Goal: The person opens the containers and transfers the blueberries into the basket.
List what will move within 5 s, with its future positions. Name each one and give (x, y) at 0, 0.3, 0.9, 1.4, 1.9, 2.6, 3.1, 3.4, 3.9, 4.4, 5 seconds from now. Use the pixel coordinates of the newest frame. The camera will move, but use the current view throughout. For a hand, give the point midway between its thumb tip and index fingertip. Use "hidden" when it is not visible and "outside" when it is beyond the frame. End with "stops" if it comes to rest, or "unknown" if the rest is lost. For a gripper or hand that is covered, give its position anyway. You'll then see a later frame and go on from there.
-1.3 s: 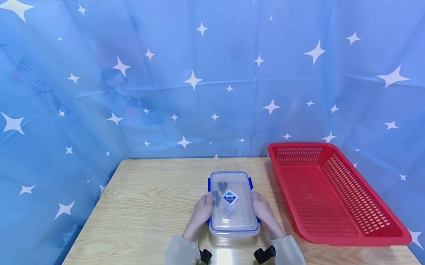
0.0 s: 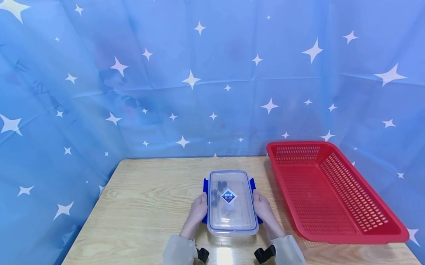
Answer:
clear plastic lid with blue trim: (232, 200) (232, 200) (231, 201) (230, 200) (230, 200) (229, 195) (220, 195) (211, 196) (189, 201) (168, 210) (150, 227)
left hand: (212, 195) (211, 199) (214, 193) (217, 195) (217, 194) (214, 189) (205, 188) (195, 190) (174, 195) (153, 204) (134, 221)
right hand: (261, 191) (259, 199) (258, 195) (255, 197) (255, 196) (254, 191) (247, 191) (237, 192) (217, 196) (197, 203) (179, 219)

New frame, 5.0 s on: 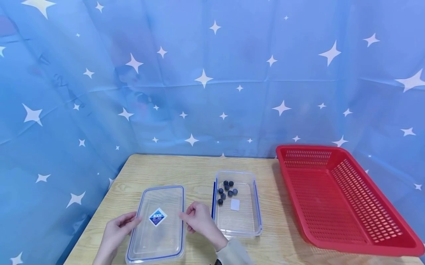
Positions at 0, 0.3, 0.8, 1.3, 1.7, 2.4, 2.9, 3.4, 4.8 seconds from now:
clear plastic lid with blue trim: (158, 222) (156, 229) (158, 234) stops
left hand: (142, 216) (141, 222) (145, 227) (146, 225) (146, 222) (166, 196) (183, 191) (204, 192) (222, 201)
right hand: (187, 216) (184, 223) (185, 232) (185, 235) (185, 231) (209, 193) (225, 184) (234, 178) (238, 186)

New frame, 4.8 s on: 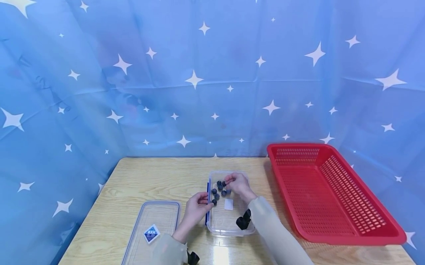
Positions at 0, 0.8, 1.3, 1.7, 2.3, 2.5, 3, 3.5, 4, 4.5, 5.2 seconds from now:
blueberry: (228, 192) (228, 191) (226, 187) (227, 179) (238, 167) (244, 164) (268, 158) (289, 161) (298, 167) (301, 170) (296, 178)
right hand: (231, 186) (233, 189) (230, 182) (231, 175) (243, 163) (249, 160) (274, 155) (295, 156) (305, 163) (307, 167) (306, 171)

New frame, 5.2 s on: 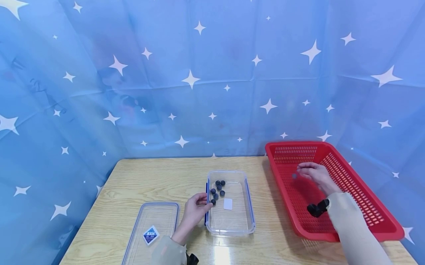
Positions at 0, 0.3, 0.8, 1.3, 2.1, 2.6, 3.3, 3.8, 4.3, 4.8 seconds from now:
right hand: (304, 169) (303, 166) (294, 158) (280, 152) (255, 155) (244, 161) (230, 172) (228, 178) (226, 183) (227, 186)

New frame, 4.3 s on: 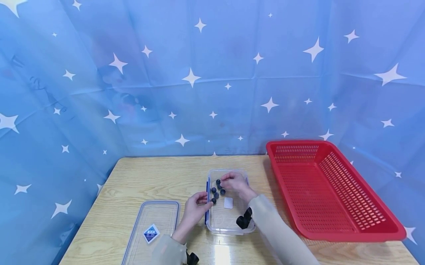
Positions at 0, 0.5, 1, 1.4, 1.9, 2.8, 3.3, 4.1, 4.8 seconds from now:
blueberry: (222, 192) (222, 192) (222, 192) (222, 192) (221, 188) (230, 172) (243, 164) (270, 165) (291, 164)
right hand: (226, 182) (227, 185) (228, 189) (228, 191) (228, 187) (236, 170) (249, 161) (276, 161) (299, 162)

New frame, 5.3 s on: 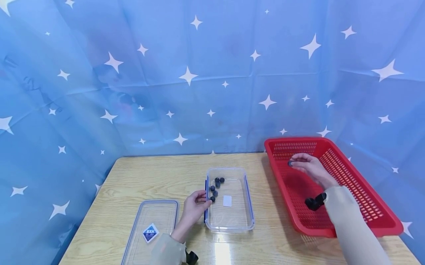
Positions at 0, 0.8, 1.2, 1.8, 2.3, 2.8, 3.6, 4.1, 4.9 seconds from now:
blueberry: (290, 163) hidden hidden hidden hidden (327, 227) stops
right hand: (298, 161) (298, 156) (288, 153) (269, 150) (251, 152) (232, 163) (221, 178) (221, 183) (221, 190)

